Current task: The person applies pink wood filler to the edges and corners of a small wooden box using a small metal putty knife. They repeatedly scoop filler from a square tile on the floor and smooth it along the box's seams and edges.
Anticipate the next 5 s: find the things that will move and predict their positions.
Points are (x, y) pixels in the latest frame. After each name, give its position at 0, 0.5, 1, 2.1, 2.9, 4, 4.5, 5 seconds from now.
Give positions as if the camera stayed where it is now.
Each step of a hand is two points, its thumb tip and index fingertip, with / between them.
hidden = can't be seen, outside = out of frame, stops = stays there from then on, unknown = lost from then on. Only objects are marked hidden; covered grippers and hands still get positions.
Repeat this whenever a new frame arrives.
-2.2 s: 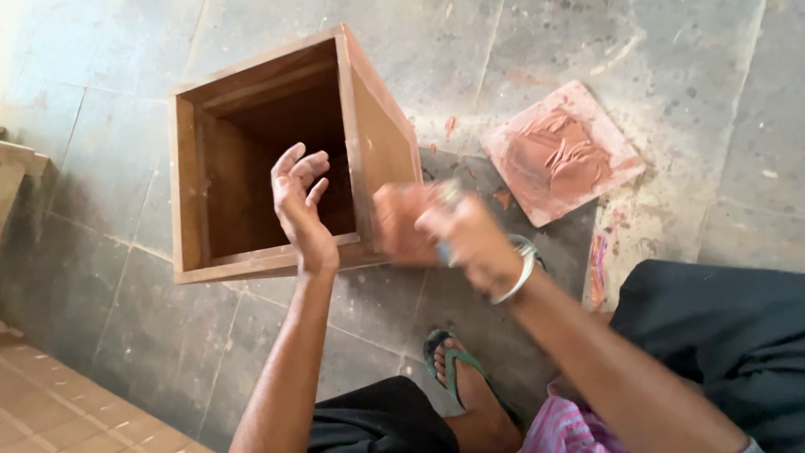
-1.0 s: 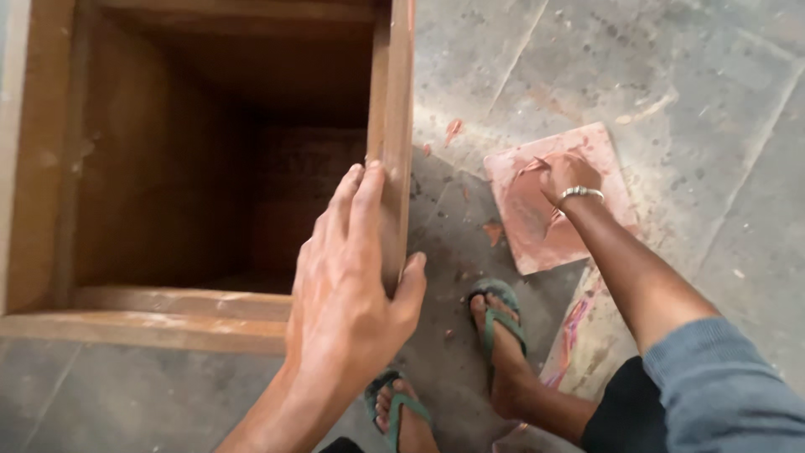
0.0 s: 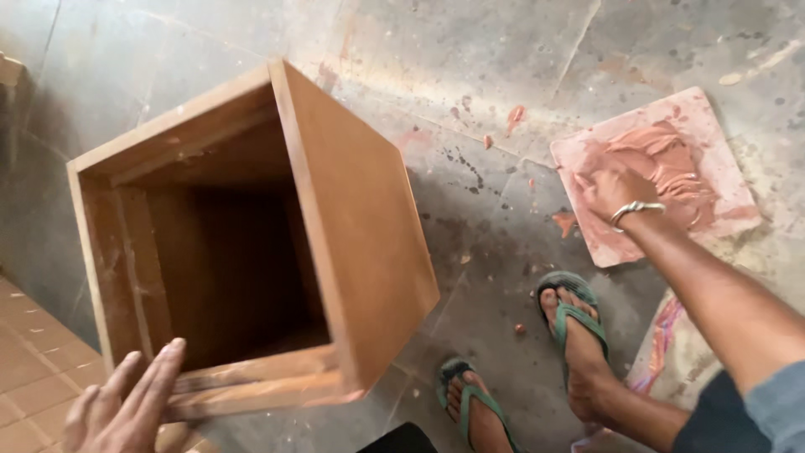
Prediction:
open brown wooden box: (258, 239) (252, 253) (269, 249) (344, 235) (366, 220) (311, 215) (312, 212) (312, 207)
small metal putty knife: (589, 181) (608, 193) (618, 187) (643, 194) (567, 257) (460, 285) (519, 224) (454, 341)
left hand: (213, 413)/(181, 340) (350, 304)/(298, 235) (337, 329)/(294, 252) (245, 285)/(245, 219) (318, 211)/(312, 174) (244, 142)/(165, 164) (238, 139)/(169, 158) (236, 145)/(176, 172)
right hand: (589, 176)/(599, 182) (608, 173)/(619, 168) (627, 176)/(638, 159) (670, 175)/(664, 176) (581, 262)/(575, 250) (476, 306)/(450, 279) (518, 231)/(512, 205) (469, 353)/(439, 329)

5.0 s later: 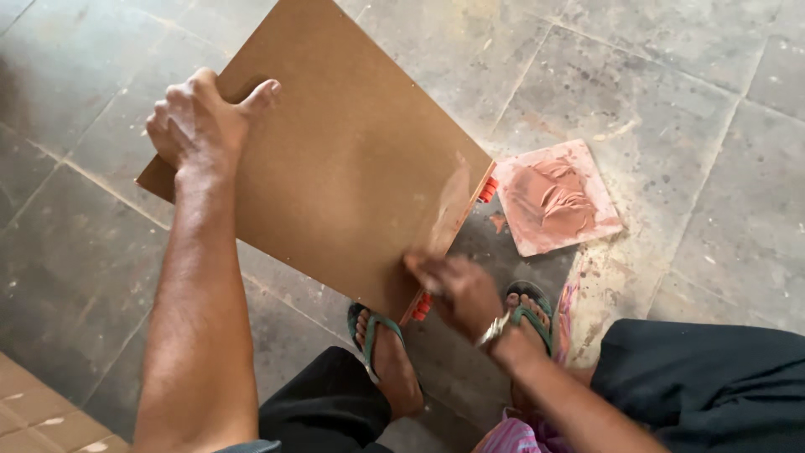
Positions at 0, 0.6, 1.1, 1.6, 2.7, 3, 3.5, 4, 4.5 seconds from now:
open brown wooden box: (321, 157) (331, 167) (336, 168) (345, 161) (349, 172) (350, 170) (346, 167) (339, 165) (338, 167)
small metal putty knife: (424, 271) (451, 286) (433, 300) (421, 337) (423, 340) (466, 237) (521, 194) (530, 200) (432, 309)
left hand: (277, 91)/(217, 104) (283, 98)/(228, 107) (288, 94)/(234, 104) (294, 87)/(234, 95) (295, 86)/(234, 92) (294, 84)/(240, 86) (298, 85)/(242, 95) (297, 98)/(239, 111) (295, 95)/(237, 103)
right hand: (434, 281)/(414, 260) (471, 302)/(447, 275) (453, 307)/(428, 282) (429, 354)/(405, 328) (437, 355)/(407, 329) (464, 259)/(449, 231) (529, 210)/(519, 197) (535, 206)/(523, 185) (456, 311)/(424, 296)

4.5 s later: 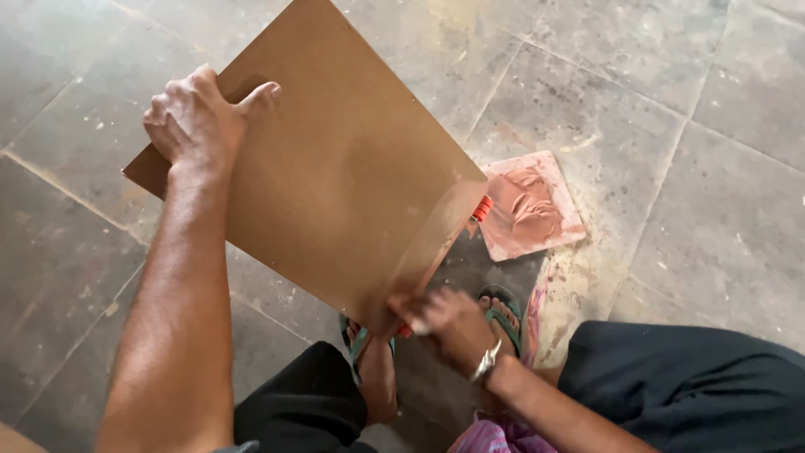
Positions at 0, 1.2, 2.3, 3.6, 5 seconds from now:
open brown wooden box: (314, 170) (334, 179) (331, 181) (333, 180) (324, 176)
small metal putty knife: (407, 312) (395, 19) (382, 78) (453, 85) (478, 184)
left hand: (272, 95)/(211, 101) (288, 103)/(218, 111) (287, 99)/(219, 101) (286, 96)/(219, 106) (287, 92)/(221, 99)
right hand: (432, 314)/(400, 300) (426, 27)/(394, 3) (410, 87)/(384, 66) (463, 93)/(451, 87) (506, 190)/(471, 178)

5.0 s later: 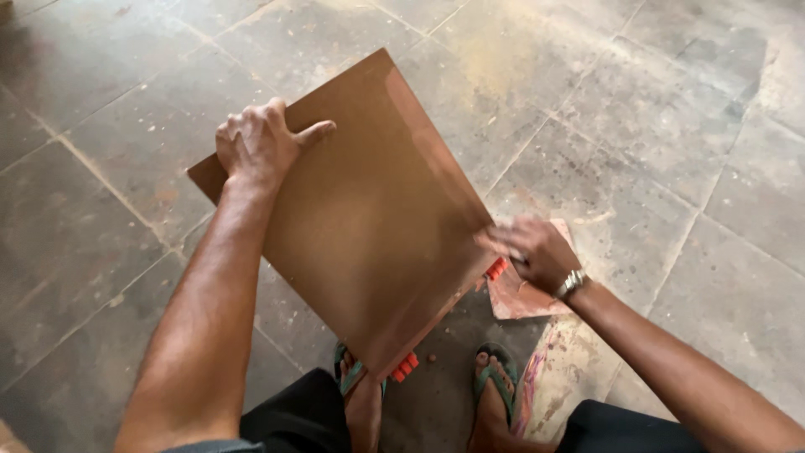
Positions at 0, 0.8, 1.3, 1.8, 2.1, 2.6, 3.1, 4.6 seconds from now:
small metal putty knife: (493, 242) (486, 248) (475, 258) (472, 267) (459, 314) (465, 285) (471, 342) (419, 327)
left hand: (336, 133)/(277, 130) (330, 134)/(273, 130) (335, 131)/(278, 127) (335, 131)/(282, 128) (338, 133)/(282, 128) (337, 134)/(280, 129) (323, 156)/(277, 146) (336, 173)/(332, 146)
right hand: (519, 251)/(487, 235) (507, 258)/(475, 245) (488, 296)/(464, 262) (489, 279)/(476, 265) (470, 326)/(465, 325) (477, 293)/(475, 289) (471, 343)/(465, 341) (430, 336)/(425, 321)

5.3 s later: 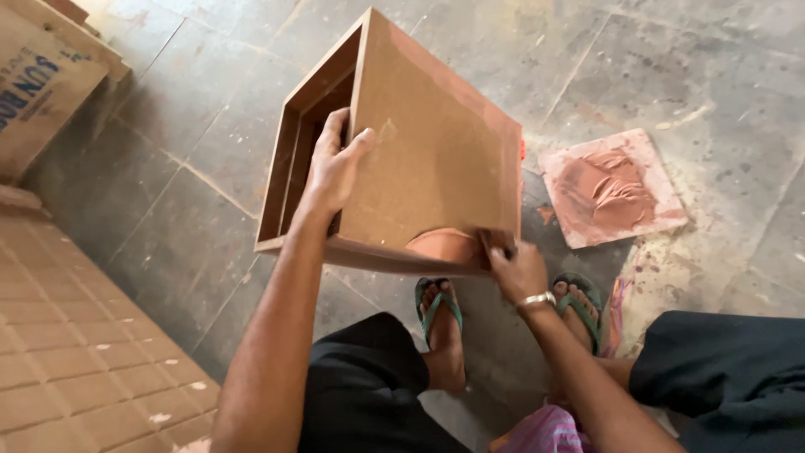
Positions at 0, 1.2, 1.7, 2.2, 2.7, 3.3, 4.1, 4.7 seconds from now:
small metal putty knife: (496, 245) (405, 237) (474, 254) (503, 254) (414, 252) (462, 286) (470, 229) (485, 152)
left hand: (369, 133)/(361, 111) (378, 137)/(375, 113) (378, 137)/(372, 112) (379, 138)/(376, 115) (374, 133)/(372, 109) (346, 142)/(350, 122) (355, 145)/(354, 116) (341, 160)/(337, 132)
right hand: (492, 244)/(496, 243) (418, 248)/(409, 229) (483, 280)/(470, 238) (502, 254)/(499, 259) (426, 271)/(422, 254) (472, 306)/(469, 282) (470, 231)/(463, 230) (490, 163)/(490, 147)

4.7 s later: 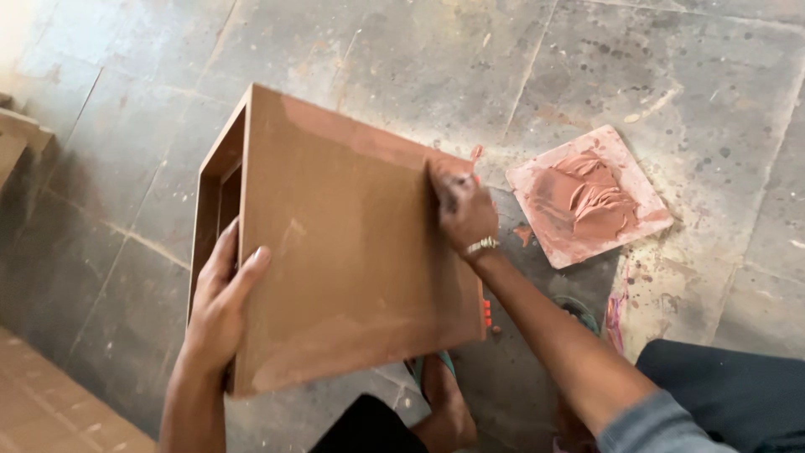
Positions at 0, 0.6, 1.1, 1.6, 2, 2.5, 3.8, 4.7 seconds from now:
open brown wooden box: (337, 242) (320, 244) (311, 244) (308, 241) (302, 241) (300, 242) (322, 236) (308, 234)
small metal putty knife: (440, 185) (457, 171) (400, 100) (414, 155) (380, 139) (403, 91) (498, 149) (472, 197)
left hand: (261, 255)/(255, 214) (254, 259)/(249, 218) (252, 254)/(245, 210) (259, 248)/(251, 208) (258, 250)/(251, 207) (240, 247)/(232, 208) (253, 252)/(243, 212) (253, 250)/(246, 210)
right hand: (447, 196)/(445, 178) (452, 151)/(461, 159) (398, 83)/(382, 80) (409, 165)/(417, 158) (367, 117)/(378, 118) (391, 47)/(390, 57) (501, 152)/(504, 148) (492, 206)/(459, 197)

